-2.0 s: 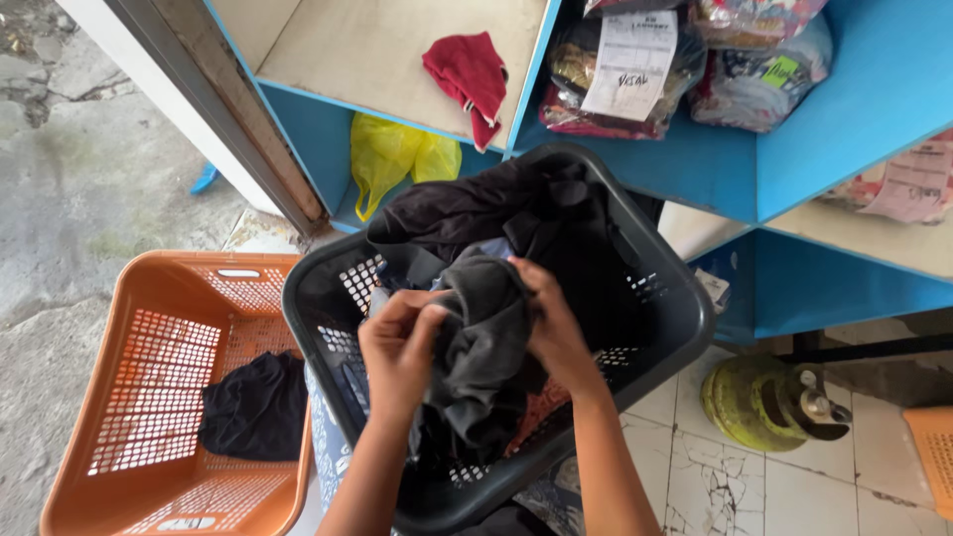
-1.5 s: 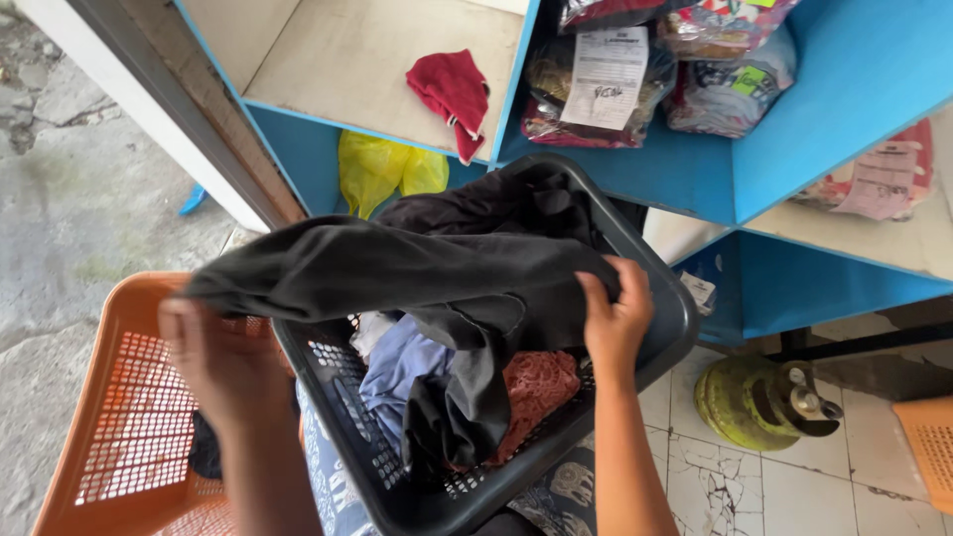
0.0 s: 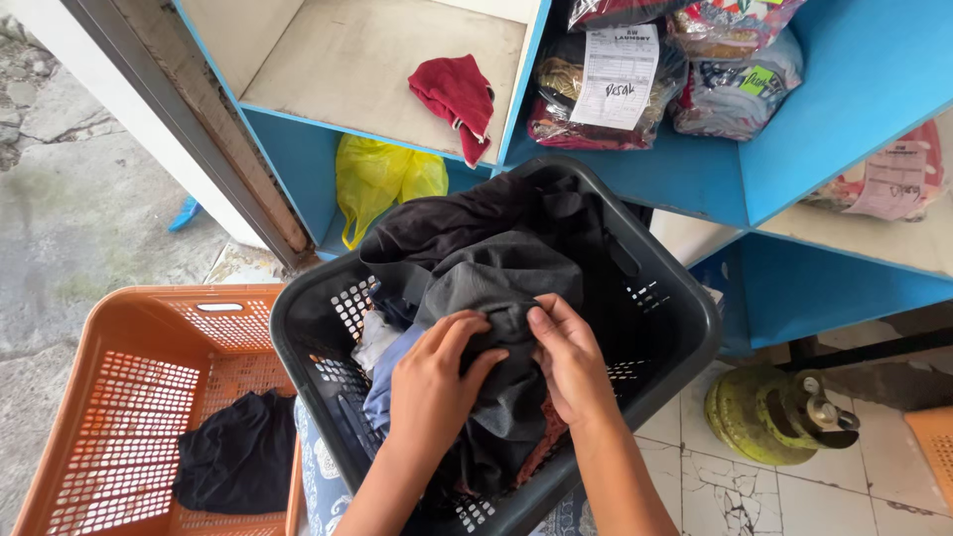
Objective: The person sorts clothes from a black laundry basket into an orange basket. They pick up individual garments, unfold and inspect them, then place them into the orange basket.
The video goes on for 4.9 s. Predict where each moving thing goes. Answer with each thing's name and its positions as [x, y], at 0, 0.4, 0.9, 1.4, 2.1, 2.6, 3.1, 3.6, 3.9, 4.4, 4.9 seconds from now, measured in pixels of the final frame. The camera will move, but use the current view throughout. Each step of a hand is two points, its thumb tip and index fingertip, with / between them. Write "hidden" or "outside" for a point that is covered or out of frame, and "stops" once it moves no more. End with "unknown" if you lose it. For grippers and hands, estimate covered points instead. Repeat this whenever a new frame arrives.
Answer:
dark grey trousers: [502, 320] [501, 329] [501, 321] [502, 328] [492, 332] [515, 337] [503, 325] [499, 326] [509, 320] [520, 334] [494, 348]
left hand: [499, 355]/[479, 331] [452, 337]/[459, 325] [491, 335]/[477, 314] [467, 356]/[475, 332] [462, 324]/[481, 310] [509, 334]/[472, 317] [490, 334]/[476, 330] [447, 305]/[446, 316] [434, 311]/[450, 319] [494, 344]/[467, 314] [450, 309]/[442, 319]
right hand: [532, 309]/[522, 310] [542, 301]/[535, 318] [512, 336]/[517, 325] [567, 302]/[538, 297] [519, 341]/[529, 321] [600, 319]/[581, 323] [511, 344]/[523, 314] [567, 304]/[546, 303] [595, 289]/[581, 296] [580, 299]/[575, 278] [537, 347]/[547, 321]

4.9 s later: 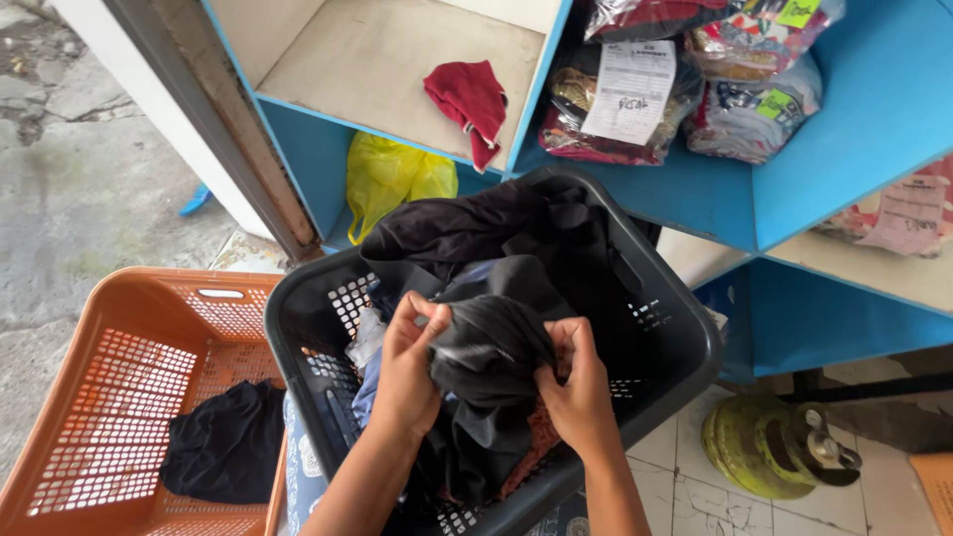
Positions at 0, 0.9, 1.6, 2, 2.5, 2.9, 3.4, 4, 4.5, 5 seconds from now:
dark grey trousers: [488, 354] [512, 341] [520, 335] [514, 331] [567, 363] [478, 352] [465, 342] [448, 247] [507, 280] [509, 298]
left hand: [447, 312]/[438, 322] [481, 367]/[487, 304] [478, 302]/[502, 310] [523, 338]/[535, 328] [469, 364]/[459, 343] [472, 301]/[475, 288] [424, 282]/[441, 266] [338, 209]/[320, 166] [486, 242]/[514, 240] [487, 318]/[479, 251]
right hand: [533, 357]/[545, 332] [643, 305]/[645, 296] [606, 319]/[596, 331] [531, 362]/[562, 327] [922, 354]/outside [492, 413]/[514, 324] [452, 383]/[465, 334] [579, 253]/[573, 205] [514, 309]/[535, 243] [556, 341]/[559, 309]

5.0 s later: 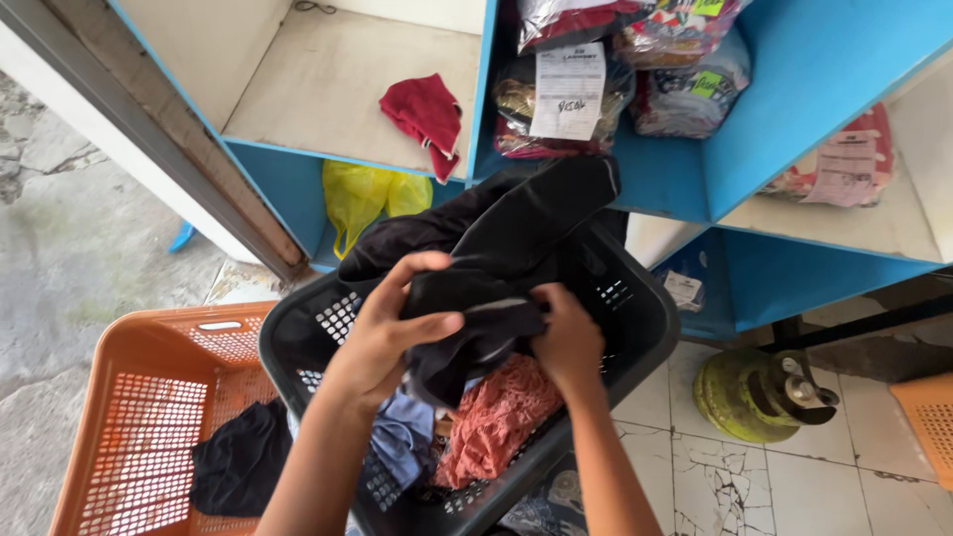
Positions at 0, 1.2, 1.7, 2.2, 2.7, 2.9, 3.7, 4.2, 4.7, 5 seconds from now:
dark grey trousers: [484, 298] [422, 334] [432, 299] [473, 310] [477, 315] [502, 293] [471, 335] [493, 318] [477, 339] [465, 314]
left hand: [459, 324]/[446, 263] [348, 403]/[336, 363] [330, 348]/[332, 325] [391, 309]/[423, 298] [451, 340]/[438, 293] [454, 316]/[461, 285] [424, 345]/[407, 284] [477, 348]/[466, 298] [442, 306]/[444, 338] [393, 288]/[418, 303]
right hand: [537, 329]/[536, 299] [458, 249]/[445, 239] [552, 279]/[545, 262] [573, 272]/[595, 231] [552, 300]/[537, 288] [621, 260]/[610, 246] [553, 331]/[536, 304] [554, 296]/[532, 283] [546, 287]/[570, 275] [513, 344]/[512, 336]

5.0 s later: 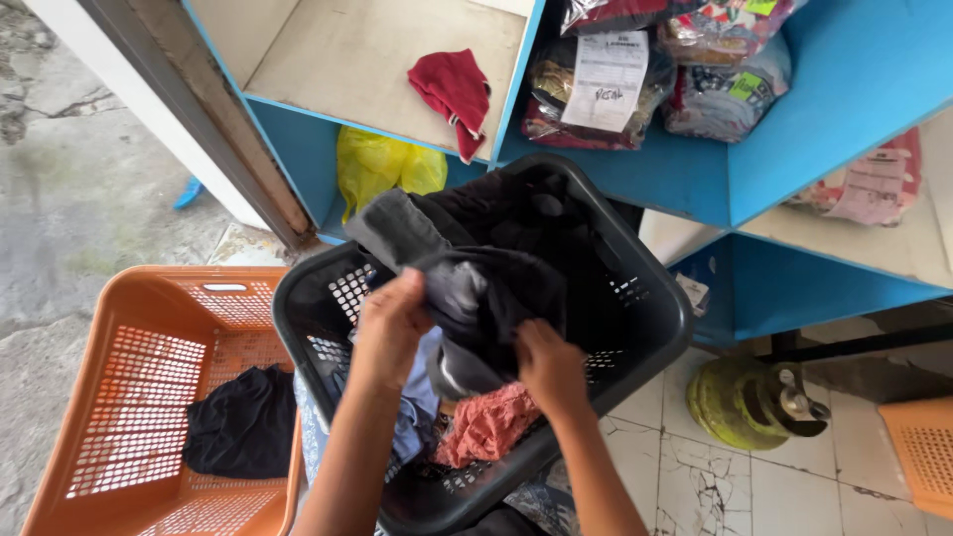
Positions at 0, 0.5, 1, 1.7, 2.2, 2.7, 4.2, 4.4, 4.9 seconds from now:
dark grey trousers: [476, 298] [494, 300] [473, 318] [503, 332] [475, 322] [499, 338] [506, 262] [564, 244] [457, 288]
left hand: [408, 265]/[432, 282] [441, 277]/[472, 288] [438, 284]/[468, 294] [457, 326]/[468, 293] [492, 354]/[459, 278] [497, 340]/[468, 290] [402, 244]/[421, 212] [410, 225]/[409, 195] [520, 325]/[489, 303]
right hand: [521, 332]/[521, 324] [491, 338]/[493, 330] [502, 317]/[520, 290] [569, 276]/[571, 295] [509, 338]/[514, 319] [554, 296]/[544, 300] [711, 212]/[711, 216] [900, 229]/[906, 245] [555, 292]/[554, 302]

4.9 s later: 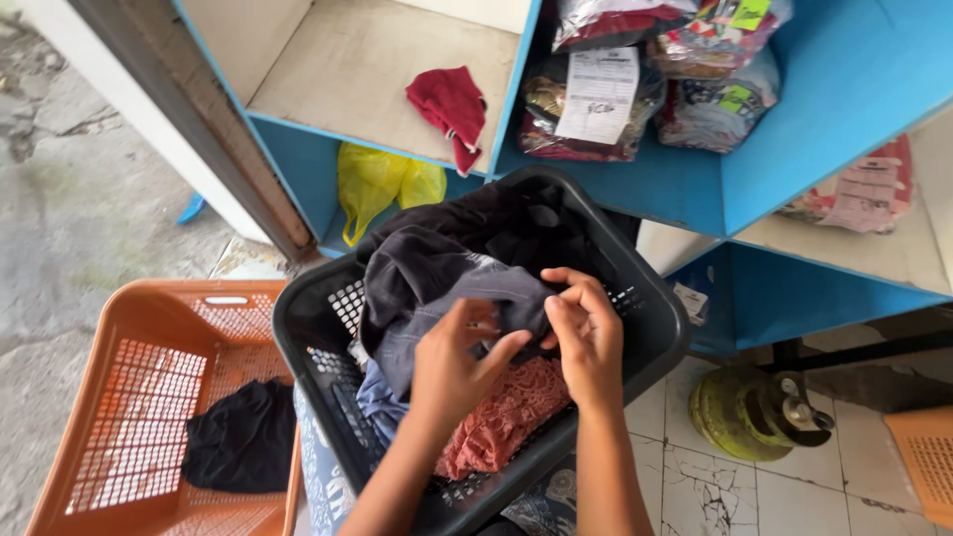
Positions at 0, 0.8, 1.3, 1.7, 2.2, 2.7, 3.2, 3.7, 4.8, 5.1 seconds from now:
dark grey trousers: [454, 298] [451, 299] [449, 309] [448, 315] [445, 314] [453, 312] [430, 296] [435, 303] [438, 323] [470, 311]
left hand: [517, 334]/[486, 313] [440, 306]/[461, 298] [474, 330]/[477, 316] [446, 322]/[463, 310] [450, 318]/[472, 307] [389, 294]/[393, 294] [493, 327]/[482, 326] [447, 313]/[451, 328] [509, 343]/[520, 361] [521, 353]/[499, 311]
right hand: [551, 301]/[551, 311] [540, 306]/[528, 314] [545, 297]/[536, 313] [540, 327]/[548, 321] [498, 358]/[494, 337] [571, 346]/[561, 318] [533, 352]/[526, 358] [547, 336]/[551, 333] [577, 318]/[574, 313] [633, 325]/[641, 319]

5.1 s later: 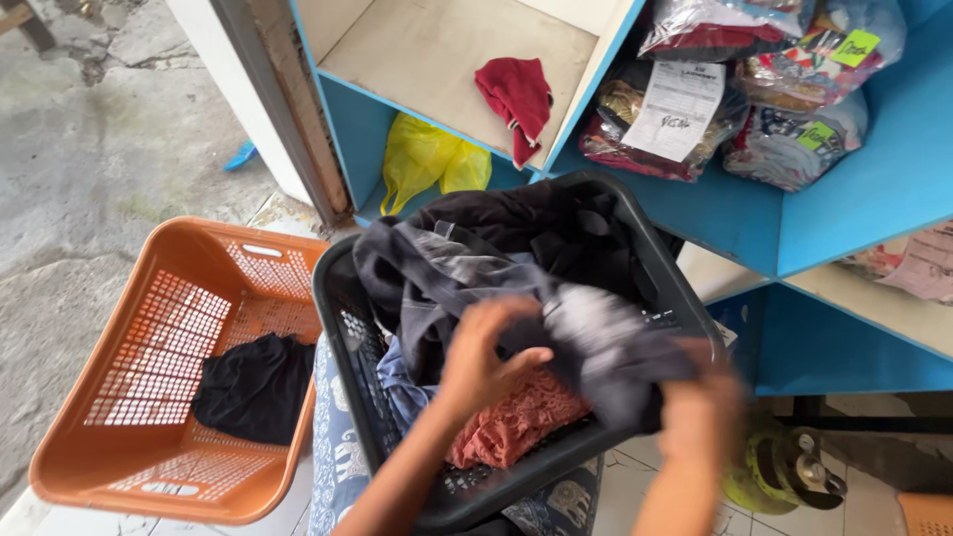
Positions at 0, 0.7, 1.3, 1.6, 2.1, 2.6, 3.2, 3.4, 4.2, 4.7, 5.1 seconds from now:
dark grey trousers: [499, 305] [496, 311] [505, 353] [523, 334] [548, 332] [490, 331] [490, 335] [517, 337] [498, 273] [494, 273] [495, 284]
left hand: [546, 356]/[531, 310] [450, 290]/[464, 283] [485, 317]/[455, 288] [476, 305]/[436, 285] [503, 356]/[509, 340] [471, 308]/[486, 295] [473, 324]/[488, 310] [523, 420]/[512, 326] [535, 363]/[508, 321] [471, 338]/[491, 337] [440, 309]/[464, 302]
right hand: [663, 349]/[672, 345] [548, 336]/[558, 325] [583, 313]/[566, 307] [626, 310]/[598, 294] [639, 339]/[609, 311] [522, 361]/[536, 351] [531, 351]/[530, 335] [612, 326]/[606, 317] [542, 329]/[534, 332] [508, 349]/[517, 331] [570, 345]/[571, 348]

